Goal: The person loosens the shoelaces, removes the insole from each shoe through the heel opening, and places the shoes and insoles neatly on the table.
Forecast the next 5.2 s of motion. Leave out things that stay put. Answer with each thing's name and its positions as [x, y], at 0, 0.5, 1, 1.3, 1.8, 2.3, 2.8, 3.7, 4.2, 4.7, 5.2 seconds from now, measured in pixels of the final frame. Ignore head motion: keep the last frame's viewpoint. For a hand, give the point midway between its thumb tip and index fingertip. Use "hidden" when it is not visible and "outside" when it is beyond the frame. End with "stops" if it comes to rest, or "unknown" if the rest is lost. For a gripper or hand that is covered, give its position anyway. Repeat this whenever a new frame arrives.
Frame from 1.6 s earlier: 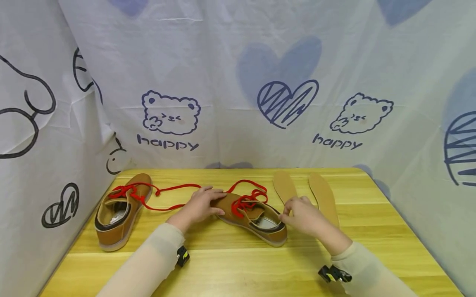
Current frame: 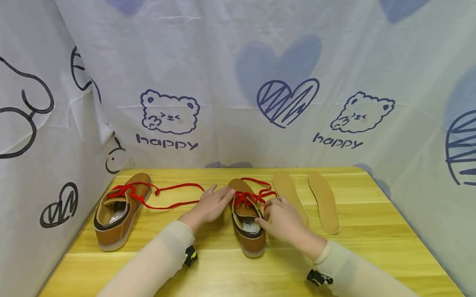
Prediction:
brown shoe with red laces: [247, 217] [246, 217] [241, 216] [241, 216] [243, 216] [243, 215] [242, 216] [215, 214] [197, 215] [183, 214] [170, 215]
left hand: [231, 188] [235, 205] [230, 201] [229, 200] [236, 192] [253, 197] [251, 201] [225, 199] [207, 200] [194, 200] [181, 200]
right hand: [258, 218] [256, 211] [251, 213] [251, 212] [259, 211] [270, 208] [281, 207] [310, 203] [328, 199] [343, 195] [355, 192]

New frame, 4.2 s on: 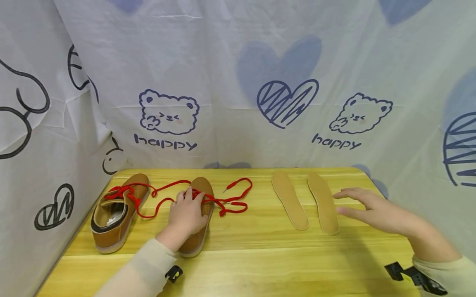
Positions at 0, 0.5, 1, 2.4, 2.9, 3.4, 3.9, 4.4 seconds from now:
brown shoe with red laces: [196, 216] [182, 215] [169, 216] [157, 217] stops
left hand: [206, 201] [193, 201] [180, 201] [178, 197] [194, 198] [211, 197] [223, 194] [231, 184]
right hand: [329, 199] [343, 195] [355, 192] [353, 184] [333, 186] [313, 189] [296, 191] [281, 182]

